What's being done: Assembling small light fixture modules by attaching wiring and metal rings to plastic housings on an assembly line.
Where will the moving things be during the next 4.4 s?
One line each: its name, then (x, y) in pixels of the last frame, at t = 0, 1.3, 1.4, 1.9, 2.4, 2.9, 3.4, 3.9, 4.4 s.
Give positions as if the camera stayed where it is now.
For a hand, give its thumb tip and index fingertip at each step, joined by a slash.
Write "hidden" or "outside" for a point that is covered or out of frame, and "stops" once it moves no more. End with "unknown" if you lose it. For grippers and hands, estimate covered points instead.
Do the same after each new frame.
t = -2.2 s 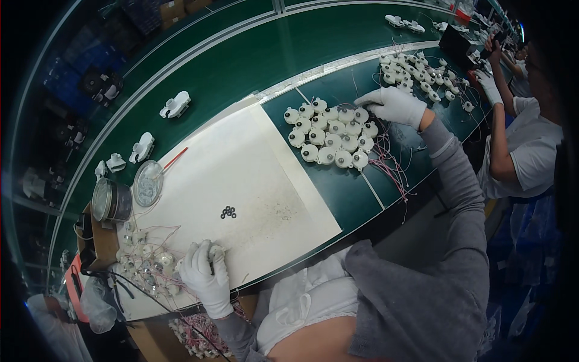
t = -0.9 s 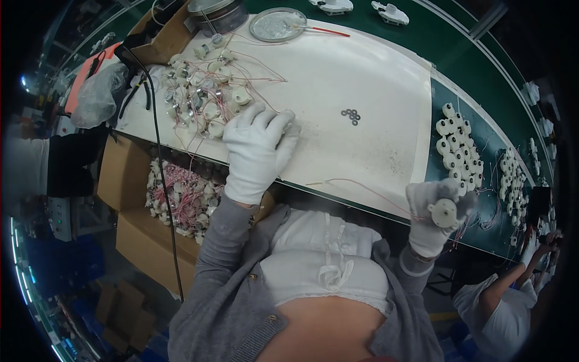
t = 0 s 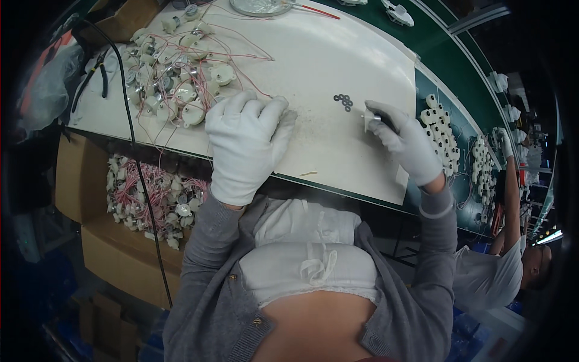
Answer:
white plastic module with pink wires: (372, 120) (381, 148) (383, 148) (411, 170) (469, 152) (454, 140) stops
white plastic module with pink wires: hidden hidden hidden hidden hidden hidden (269, 124) (279, 114) (374, 146)
small black ring: hidden (377, 144) (382, 145) (435, 146) (466, 149) (448, 137) (448, 139) (448, 139) hidden
left hand: (288, 117)/(279, 107) (281, 124)/(284, 106) (280, 124)/(284, 106) (271, 121)/(273, 104) (263, 119)/(267, 102) (260, 119)/(263, 101) (264, 127)/(273, 106) (278, 116)/(287, 80) (380, 148)/(368, 91)
right hand: (374, 126)/(368, 107) (385, 143)/(382, 135) (387, 143)/(386, 134) (397, 176)/(405, 156) (462, 153)/(459, 143) (458, 147)/(450, 129) (452, 142)/(448, 125) (448, 142)/(444, 130) (430, 165)/(449, 122)

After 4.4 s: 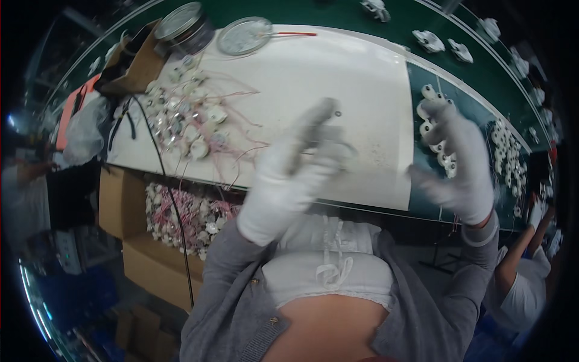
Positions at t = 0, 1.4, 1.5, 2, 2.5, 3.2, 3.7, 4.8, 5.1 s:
white plastic module with pink wires: (335, 154) (348, 111) (343, 112) (338, 111) (358, 128) (386, 144) (469, 165) (465, 111) (456, 110)
small black ring: (337, 113) (337, 113) (337, 113) (340, 114) (362, 124) (390, 140) hidden hidden hidden
left hand: (335, 155)/(325, 102) (244, 136)/(232, 130) (246, 144)/(235, 133) (258, 156)/(249, 140) (269, 144)/(260, 131) (260, 138)/(256, 129) (252, 141)/(247, 126) (255, 137)/(247, 122) (262, 137)/(259, 125)
right hand: (423, 162)/(426, 108) (365, 110)/(358, 100) (366, 113)/(356, 101) (367, 114)/(350, 107) (375, 128)/(365, 120) (402, 140)/(404, 126) (462, 170)/(459, 154) (463, 118)/(452, 110) (463, 111)/(455, 98)

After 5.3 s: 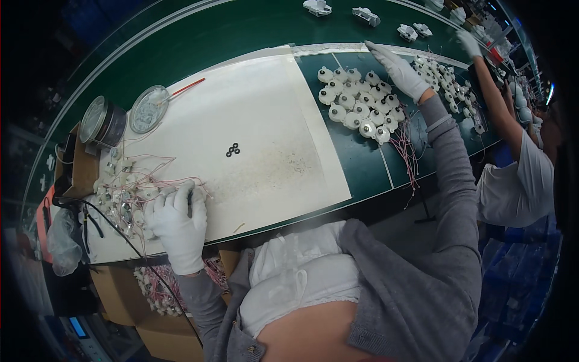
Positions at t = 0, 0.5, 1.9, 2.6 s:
white plastic module with pink wires: (196, 193) (189, 190) (281, 146) (265, 132)
left hand: (194, 192)/(188, 185) (183, 190)/(175, 176) (154, 222)/(144, 223) (195, 205)/(179, 197)
right hand: (375, 58)/(367, 44) (352, 65)/(344, 35) (264, 170)/(283, 147) (263, 141)/(259, 125)

